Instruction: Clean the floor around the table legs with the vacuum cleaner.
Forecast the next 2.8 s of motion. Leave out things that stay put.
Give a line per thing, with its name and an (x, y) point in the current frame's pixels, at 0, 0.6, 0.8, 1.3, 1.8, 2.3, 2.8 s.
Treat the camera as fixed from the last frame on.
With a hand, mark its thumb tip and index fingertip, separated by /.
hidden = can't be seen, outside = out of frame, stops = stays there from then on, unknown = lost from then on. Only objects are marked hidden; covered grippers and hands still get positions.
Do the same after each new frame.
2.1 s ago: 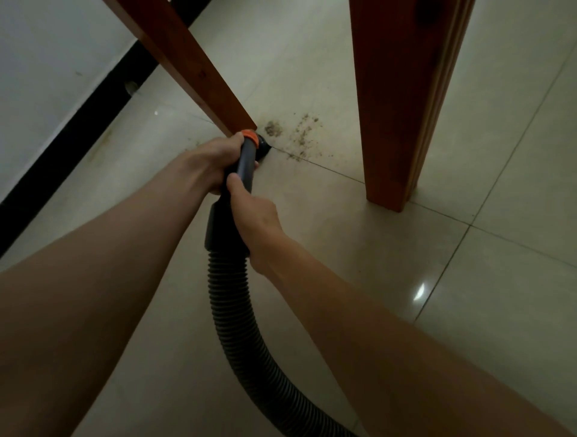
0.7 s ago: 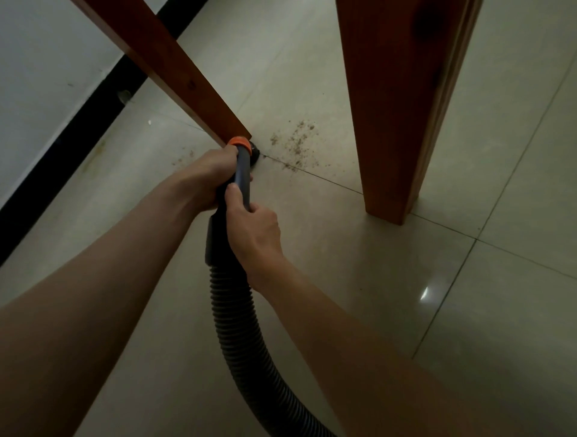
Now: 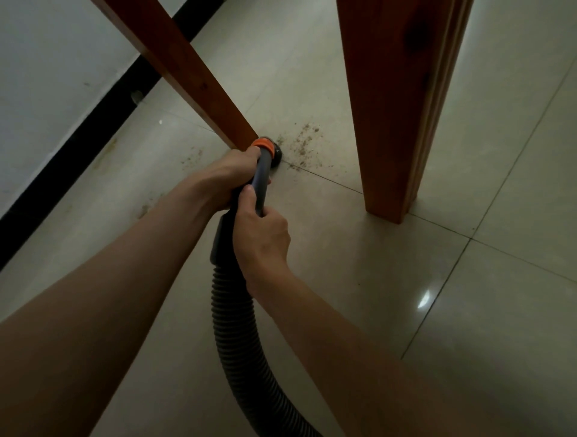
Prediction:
black vacuum hose with orange-collared handle and brush nozzle: (245, 196) (251, 169) (256, 168) (262, 174) (275, 162) (247, 210) (236, 221)
left hand: (259, 147)/(255, 166) (265, 123)/(260, 145) (267, 121)/(259, 142) (277, 128)/(270, 149) (288, 116)/(281, 137) (257, 160)/(255, 175) (263, 166)/(258, 186)
right hand: (244, 183)/(236, 208) (249, 156)/(244, 181) (253, 152)/(248, 180) (262, 162)/(251, 183) (272, 151)/(264, 173) (239, 203)/(233, 228) (226, 214)/(220, 232)

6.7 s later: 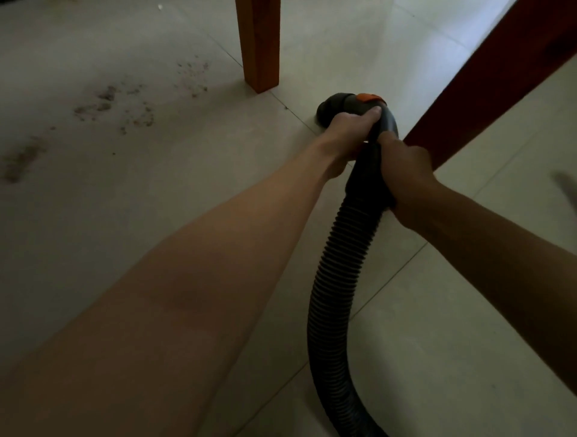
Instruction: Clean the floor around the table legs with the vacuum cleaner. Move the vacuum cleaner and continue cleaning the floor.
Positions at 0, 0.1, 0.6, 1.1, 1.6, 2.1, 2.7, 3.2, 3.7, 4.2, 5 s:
black vacuum hose with orange-collared handle and brush nozzle: (374, 149) (369, 155) (365, 216) (389, 282) (448, 361) outside outside outside hidden hidden hidden
left hand: (357, 120)/(355, 138) (371, 121)/(361, 140) (373, 167)/(374, 194) (394, 217)/(404, 243) (459, 289)/(452, 322) outside outside outside outside unknown
right hand: (376, 137)/(372, 153) (372, 146)/(365, 163) (365, 215)/(358, 232) (371, 311)/(363, 322) (449, 413)/(413, 387) outside outside unknown

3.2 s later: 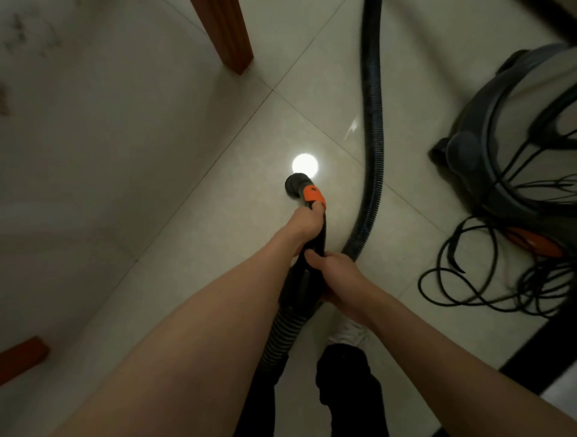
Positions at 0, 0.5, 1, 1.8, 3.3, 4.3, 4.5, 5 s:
black vacuum hose with orange-collared handle and brush nozzle: (315, 241) (344, 260) (360, 235) hidden hidden hidden hidden hidden
left hand: (317, 202)/(311, 219) (344, 218)/(336, 233) (368, 183)/(374, 213) unknown
right hand: (301, 254)/(297, 259) (329, 271)/(326, 274) (352, 320)/(351, 286) unknown

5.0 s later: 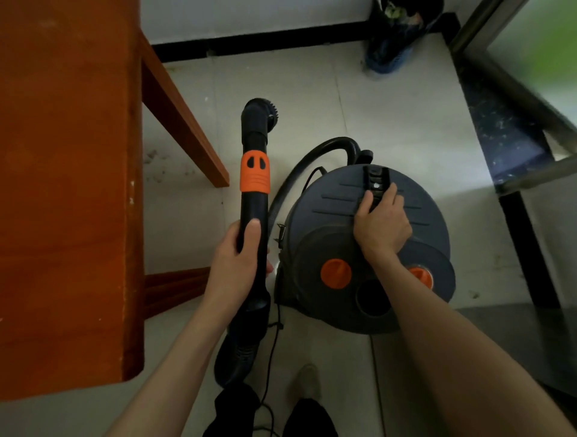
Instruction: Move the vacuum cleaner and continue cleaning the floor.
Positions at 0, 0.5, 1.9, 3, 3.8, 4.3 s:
black vacuum hose with orange-collared handle and brush nozzle: (254, 232) (301, 124) outside outside (339, 23) (304, 118)
grey canister vacuum cleaner with orange knobs: (365, 248) (389, 191) (365, 89) (345, 64) (342, 47) (342, 47)
left hand: (258, 218)/(266, 232) (301, 106)/(308, 119) outside outside outside/(332, 31) (292, 115)/(295, 120)
right hand: (370, 191)/(396, 181) (400, 90)/(419, 79) outside outside (373, 14)/(366, 39) (318, 111)/(320, 117)

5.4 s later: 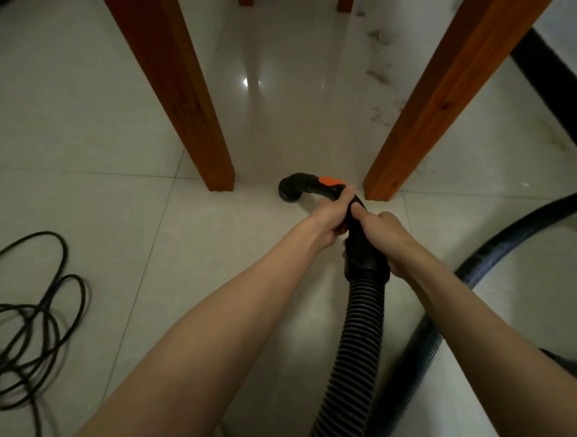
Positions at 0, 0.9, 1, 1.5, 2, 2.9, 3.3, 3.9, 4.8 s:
black vacuum hose with orange-collared handle and brush nozzle: (355, 216) (307, 196) (297, 194) (345, 227) (353, 250) (400, 234) (399, 264) (450, 276) hidden
left hand: (353, 189)/(354, 200) (302, 172)/(307, 182) (293, 168)/(298, 178) (338, 200)/(339, 210) (344, 220)/(347, 234) (410, 214)/(408, 221) (403, 255)/(398, 263) (458, 265)/(447, 272) unknown
right hand: (348, 207)/(351, 230) (293, 187)/(298, 206) (282, 184)/(287, 204) (333, 219)/(335, 241) (344, 240)/(345, 263) (398, 221)/(391, 239) (398, 267)/(390, 287) (449, 274)/(432, 290) unknown

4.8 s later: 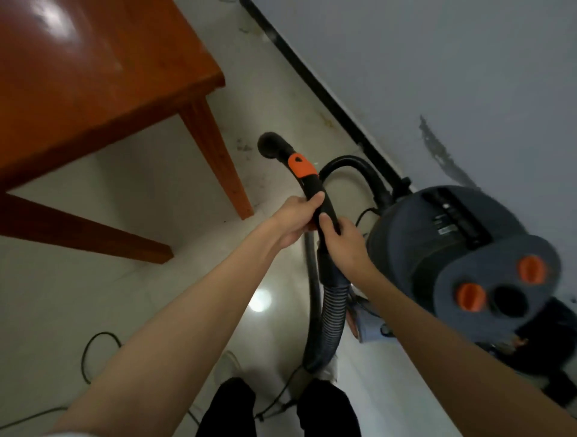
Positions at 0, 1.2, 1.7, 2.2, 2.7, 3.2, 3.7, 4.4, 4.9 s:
black vacuum hose with orange-collared handle and brush nozzle: (322, 207) outside outside outside hidden outside outside outside outside
left hand: (322, 197)/(325, 207) outside outside unknown
right hand: (322, 212)/(322, 225) outside outside outside unknown

